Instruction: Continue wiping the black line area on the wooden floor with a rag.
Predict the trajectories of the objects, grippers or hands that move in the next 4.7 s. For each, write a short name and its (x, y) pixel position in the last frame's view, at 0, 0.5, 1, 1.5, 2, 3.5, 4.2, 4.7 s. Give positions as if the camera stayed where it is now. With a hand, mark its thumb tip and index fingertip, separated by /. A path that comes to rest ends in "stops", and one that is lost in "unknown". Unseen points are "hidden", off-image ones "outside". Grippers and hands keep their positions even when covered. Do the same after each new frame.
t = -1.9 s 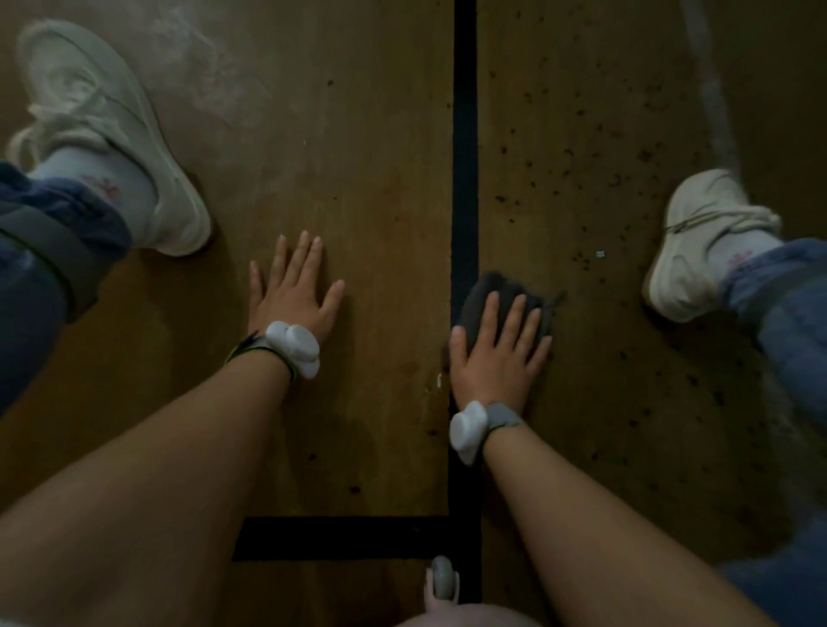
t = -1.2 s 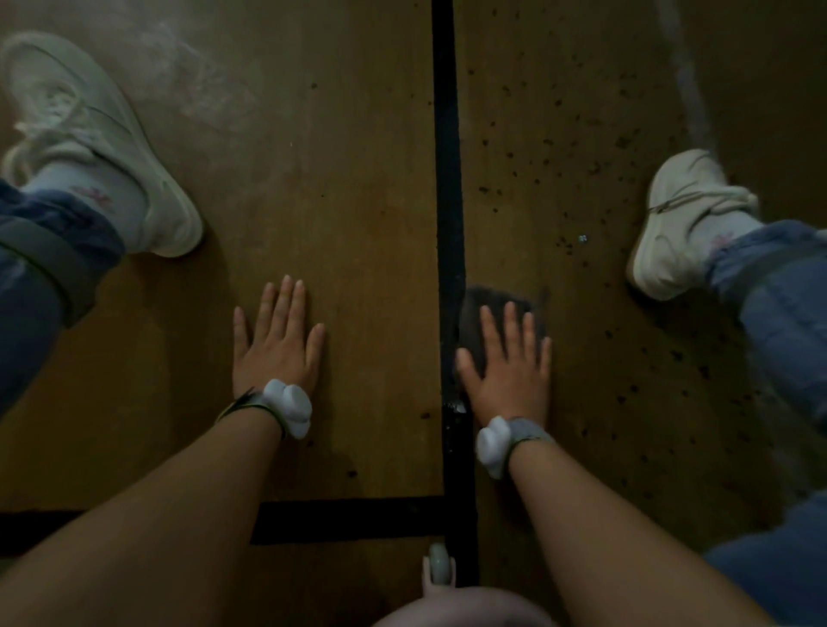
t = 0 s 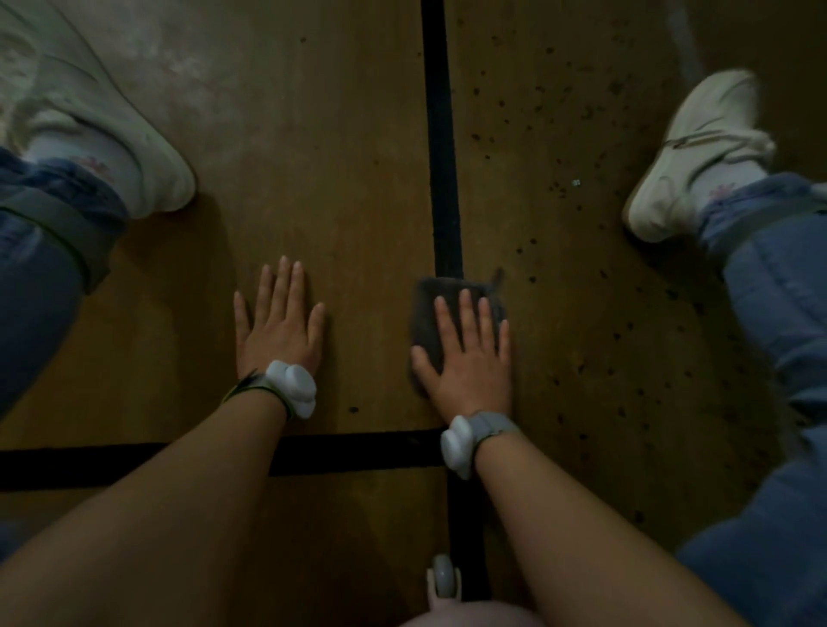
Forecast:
dark gray rag: (459, 331) (533, 337) (526, 339) (363, 395) (547, 398) (527, 447) (383, 546) (532, 518)
left hand: (319, 303)/(296, 261) (316, 312)/(288, 273) (315, 313)/(286, 275) (312, 313)/(292, 279) (318, 378)/(294, 333) (319, 378)/(294, 333) (301, 458)/(282, 410) (307, 463)/(281, 412)
right hand: (420, 344)/(448, 296) (497, 345)/(534, 306) (485, 346)/(521, 311) (330, 438)/(340, 371) (509, 408)/(544, 365) (493, 446)/(522, 411) (336, 565)/(348, 500) (489, 520)/(519, 468)

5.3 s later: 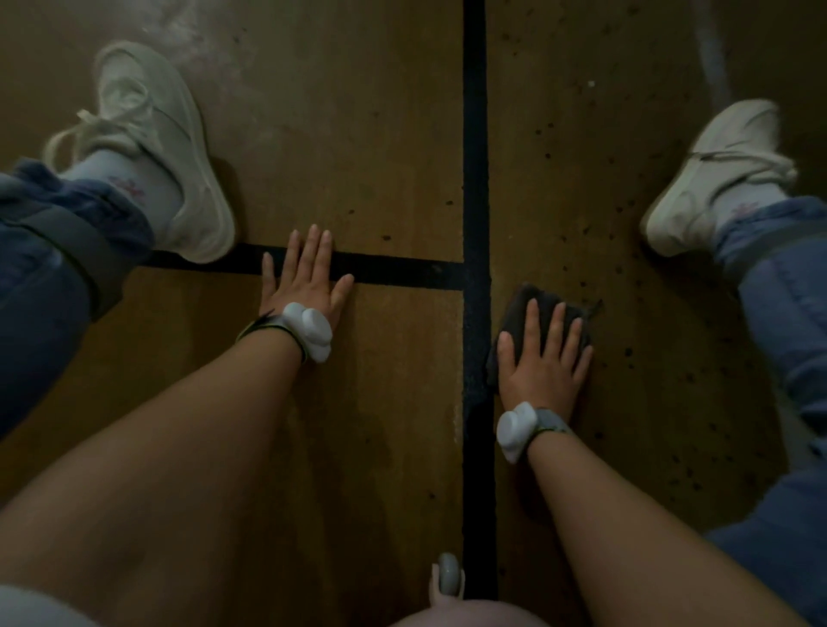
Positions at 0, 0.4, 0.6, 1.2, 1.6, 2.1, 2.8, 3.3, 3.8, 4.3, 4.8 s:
dark gray rag: (538, 337) (404, 394) (411, 397) (526, 404) (435, 438) (433, 438) (549, 451) (425, 507) (542, 517) (551, 511) (410, 588)
left hand: (347, 272)/(326, 232) (339, 320)/(323, 271) (353, 342)/(334, 292) (352, 363)/(336, 314) (353, 361)/(336, 312) (355, 363)/(337, 314) (354, 372)/(337, 321) (341, 429)/(326, 380) (359, 487)/(328, 425) (360, 481)/(332, 421) (346, 470)/(329, 416)
right hand: (507, 337)/(538, 304) (362, 404)/(384, 350) (376, 409)/(390, 353) (490, 400)/(526, 365) (389, 450)/(421, 389) (389, 448)/(420, 391) (511, 451)/(543, 409) (379, 513)/(414, 458) (497, 513)/(531, 470) (508, 510)/(546, 468) (357, 608)/(398, 537)

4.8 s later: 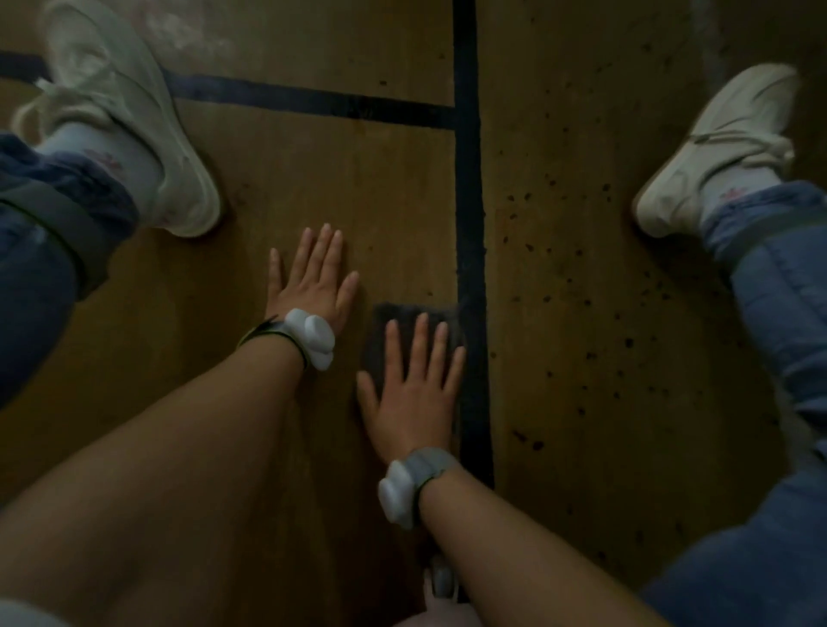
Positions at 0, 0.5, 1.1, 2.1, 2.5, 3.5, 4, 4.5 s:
dark gray rag: (412, 358) (512, 353) (535, 352) (423, 426) (539, 409) (549, 454) stops
left hand: (352, 270)/(335, 230) (365, 339)/(338, 283) (366, 344)/(337, 290) (359, 340)/(338, 291) (355, 361)/(337, 309) (347, 420)/(327, 369) stops
right hand: (366, 370)/(400, 320) (470, 360)/(503, 317) (494, 358)/(530, 321) (378, 444)/(402, 385) (502, 412)/(535, 369) (507, 460)/(542, 411) (503, 448)/(541, 403) (505, 454)/(541, 411)

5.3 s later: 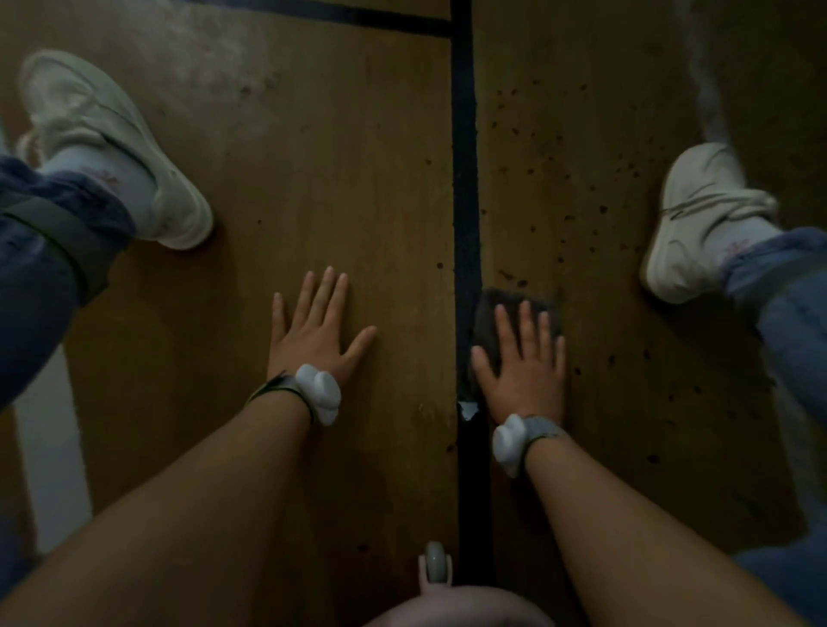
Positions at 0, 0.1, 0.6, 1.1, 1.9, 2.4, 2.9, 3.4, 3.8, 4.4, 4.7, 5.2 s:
dark gray rag: (517, 339) (537, 341) (489, 357) (448, 397) (526, 394) (446, 430) (427, 464) (545, 457) (543, 456) (541, 453) (540, 447) (505, 447)
left hand: (372, 324)/(343, 269) (373, 325)/(343, 272) (363, 318)/(343, 274) (355, 334)/(334, 286) (350, 374)/(327, 325) (342, 367)/(330, 325) (342, 425)/(323, 371) (349, 432)/(325, 379) stops
right hand: (479, 346)/(505, 306) (502, 346)/(531, 309) (453, 360)/(491, 324) (407, 410)/(432, 358) (483, 399)/(518, 356) (402, 434)/(439, 387) (380, 480)/(402, 419) (502, 464)/(535, 415) (503, 462)/(535, 414) (516, 448)/(535, 411) (540, 444)/(605, 431) (524, 423)/(526, 416)

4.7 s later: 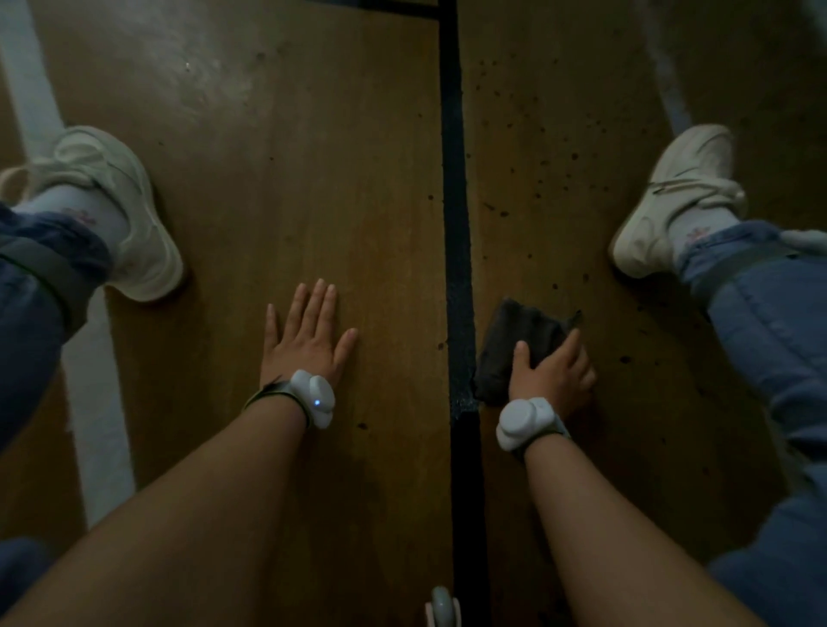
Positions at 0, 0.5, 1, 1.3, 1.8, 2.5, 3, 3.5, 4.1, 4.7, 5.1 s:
dark gray rag: (523, 349) (491, 338) (443, 333) (447, 335) (425, 368) (393, 439) (559, 450) (557, 446) (425, 500) (561, 528) (471, 558)
left hand: (352, 327)/(329, 283) (351, 328)/(330, 283) (352, 327)/(330, 284) (350, 327)/(329, 285) (346, 326)/(331, 286) (318, 358)/(304, 318) (352, 417)/(331, 369) (354, 416)/(331, 367) (333, 414)/(321, 369) (337, 487)/(316, 435) (334, 482)/(317, 430)
right hand: (523, 343)/(580, 330) (506, 313)/(508, 309) (440, 317)/(450, 295) (423, 330)/(442, 292) (391, 388)/(403, 334) (347, 471)/(363, 411) (517, 442)/(561, 409) (512, 440)/(555, 406) (374, 511)/(401, 455) (512, 517)/(550, 478) (420, 552)/(455, 501)

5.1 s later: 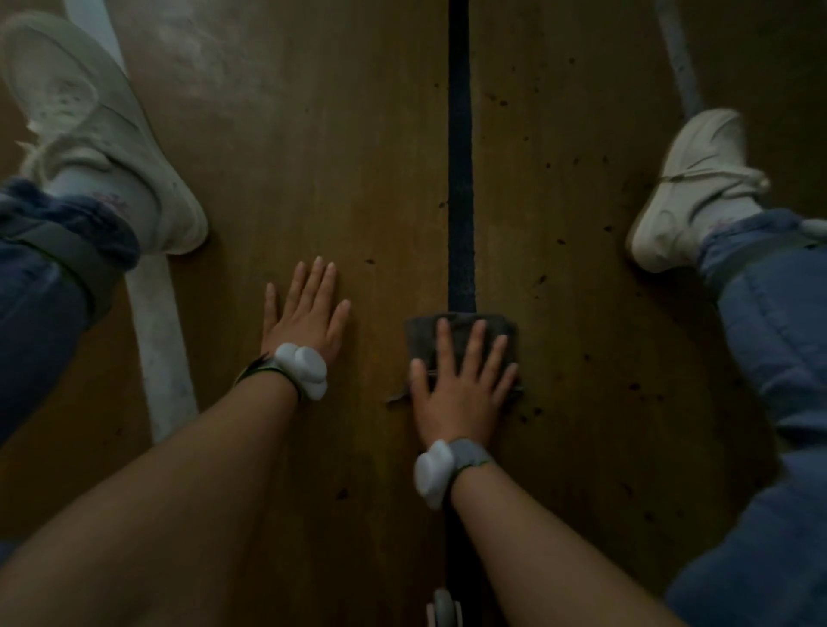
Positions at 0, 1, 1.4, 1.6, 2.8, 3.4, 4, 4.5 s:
dark gray rag: (463, 361) (521, 412) (421, 444) (422, 442) (414, 459) (566, 479) (391, 544) (569, 546)
left hand: (344, 298)/(331, 261) (341, 375)/(319, 329) (341, 375)/(319, 328) (340, 375)/(317, 328) (333, 388)/(317, 341) (334, 450)/(313, 397) (336, 442)/(318, 392) (333, 491)/(310, 431)
right hand: (418, 355)/(450, 315) (477, 404)/(511, 368) (375, 461)/(402, 402) (376, 458)/(402, 399) (367, 484)/(390, 425) (520, 476)/(559, 442) (343, 588)/(364, 516) (524, 540)/(565, 500)

